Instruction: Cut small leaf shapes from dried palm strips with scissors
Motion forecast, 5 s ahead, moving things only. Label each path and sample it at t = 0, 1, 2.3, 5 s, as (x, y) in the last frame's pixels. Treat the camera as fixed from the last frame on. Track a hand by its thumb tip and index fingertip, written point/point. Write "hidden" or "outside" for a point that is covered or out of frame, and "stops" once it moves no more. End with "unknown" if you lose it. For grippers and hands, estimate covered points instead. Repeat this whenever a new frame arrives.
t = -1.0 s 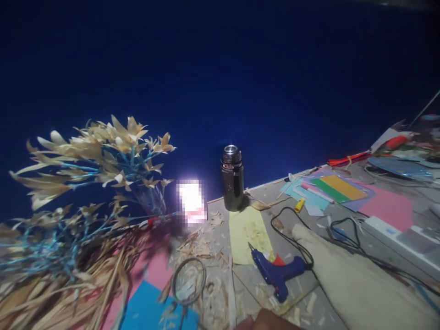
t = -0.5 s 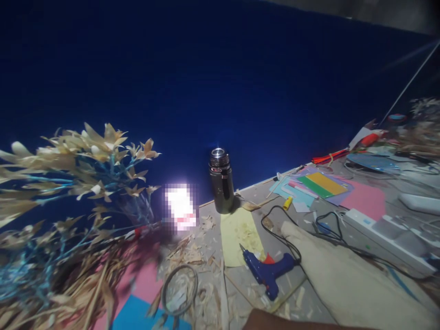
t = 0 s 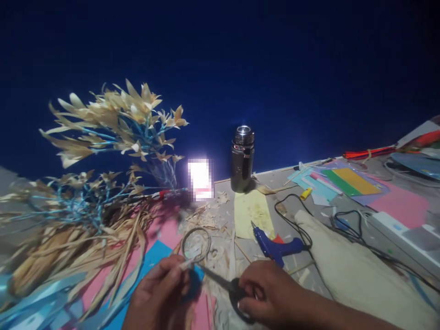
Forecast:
black-handled scissors: (227, 286) hidden (229, 319) (229, 319)
small pale palm leaf piece: hidden (244, 315) (219, 259) hidden
right hand: (245, 310)/(245, 303) (248, 309)/(253, 310) (243, 298)/(247, 300) unknown

